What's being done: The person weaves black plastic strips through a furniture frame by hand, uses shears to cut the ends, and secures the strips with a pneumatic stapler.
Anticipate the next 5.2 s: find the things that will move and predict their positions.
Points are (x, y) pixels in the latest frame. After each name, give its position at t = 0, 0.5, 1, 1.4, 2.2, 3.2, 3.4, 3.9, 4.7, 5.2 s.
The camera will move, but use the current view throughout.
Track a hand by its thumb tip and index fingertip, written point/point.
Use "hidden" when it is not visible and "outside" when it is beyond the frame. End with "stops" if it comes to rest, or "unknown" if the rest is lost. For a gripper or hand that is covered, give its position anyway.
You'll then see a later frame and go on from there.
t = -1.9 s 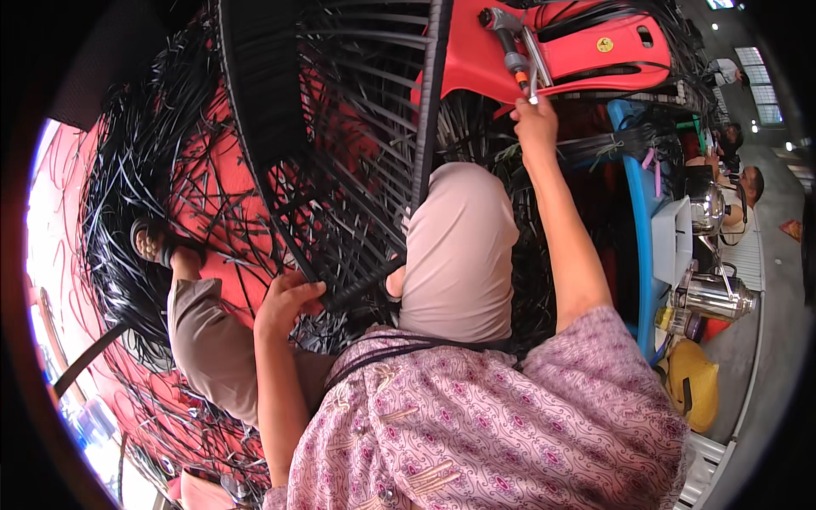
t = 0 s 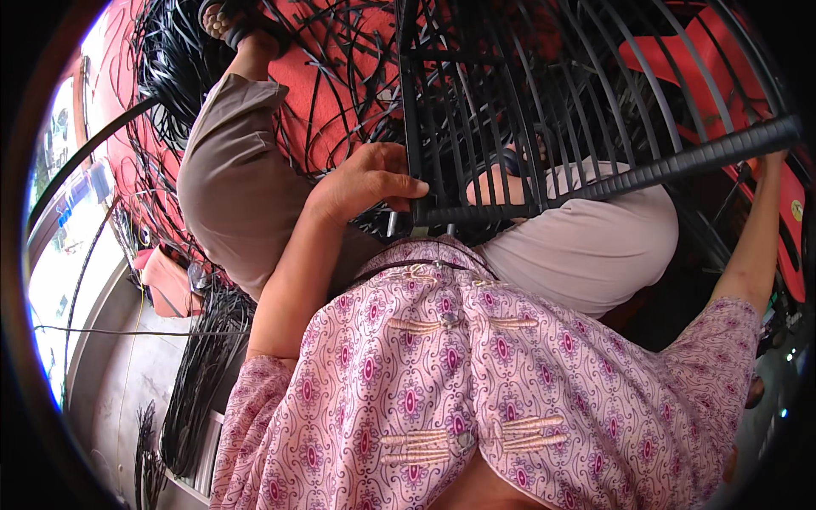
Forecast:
gray pneumatic stapler: hidden (796, 323) (548, 126) (551, 112) (509, 234) (498, 216) (490, 217) (484, 219) (506, 227) hidden
black woven furniture frame: (561, 57) (550, 49) outside outside (526, 7) (531, 8) (525, 8) (526, 6) (541, 6) outside
left hand: (427, 188)/(407, 185) (433, 180)/(426, 177) (434, 173)/(422, 168) (441, 163)/(422, 163) (484, 178)/(480, 177) (495, 176)/(491, 178) (497, 175)/(492, 182) (494, 180)/(491, 175) (485, 137)/(495, 171) (471, 130)/(495, 150)

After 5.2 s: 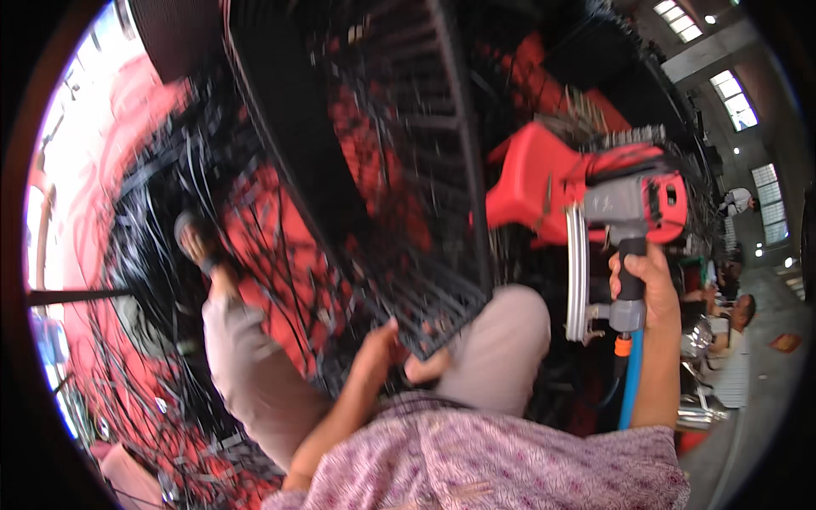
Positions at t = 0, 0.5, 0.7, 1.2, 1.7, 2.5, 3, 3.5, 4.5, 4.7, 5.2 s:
gray pneumatic stapler: (615, 250) (554, 190) (543, 179) (558, 190) stops
black woven furniture frame: (363, 140) (335, 109) (314, 112) (321, 111) (339, 106) (344, 154) (384, 154) (388, 276) (407, 249) (419, 241) (460, 150)
left hand: (393, 321)/(412, 329) (388, 328)/(396, 331) (385, 335)/(389, 339) (388, 335)/(393, 337) (372, 330)/(379, 332) (330, 352)/(352, 358) (344, 360)/(351, 367) (335, 376)/(344, 377) (361, 376)/(360, 373) (369, 372)/(368, 371) (361, 310)/(365, 322)
right hand: (631, 261)/(625, 243) (550, 187)/(566, 176) (538, 177)/(559, 168) (517, 136)/(509, 128) (431, 177)/(438, 127) (432, 224)/(447, 174) (453, 245)/(476, 197) (461, 205)/(477, 165) (487, 198)/(509, 161) (503, 204)/(525, 171) (502, 238)/(529, 208)

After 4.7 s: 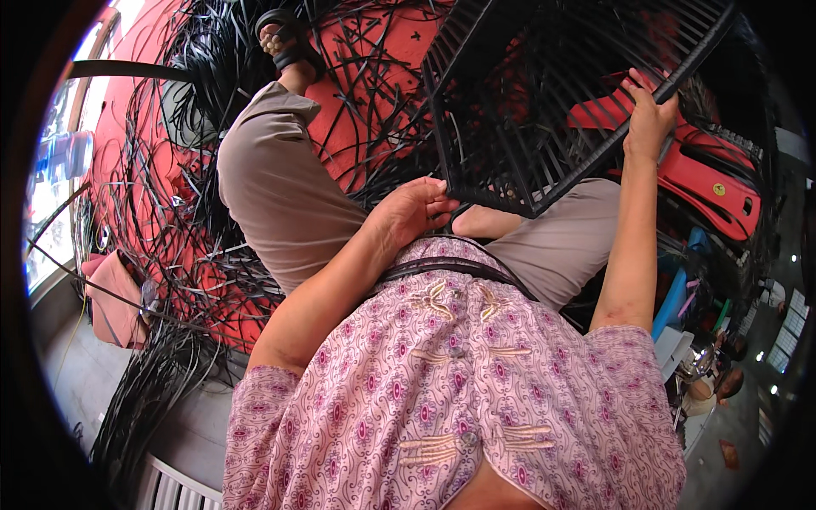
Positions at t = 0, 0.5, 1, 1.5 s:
black woven furniture frame: (555, 70) (608, 26) (586, 49) (580, 61)
left hand: (444, 185)/(442, 185) (455, 126)/(453, 142) (434, 138)/(440, 130) (422, 128)/(435, 146)
right hand: (635, 83)/(659, 71) (623, 112)/(652, 103) (613, 111)/(650, 90) (649, 104)/(673, 85)

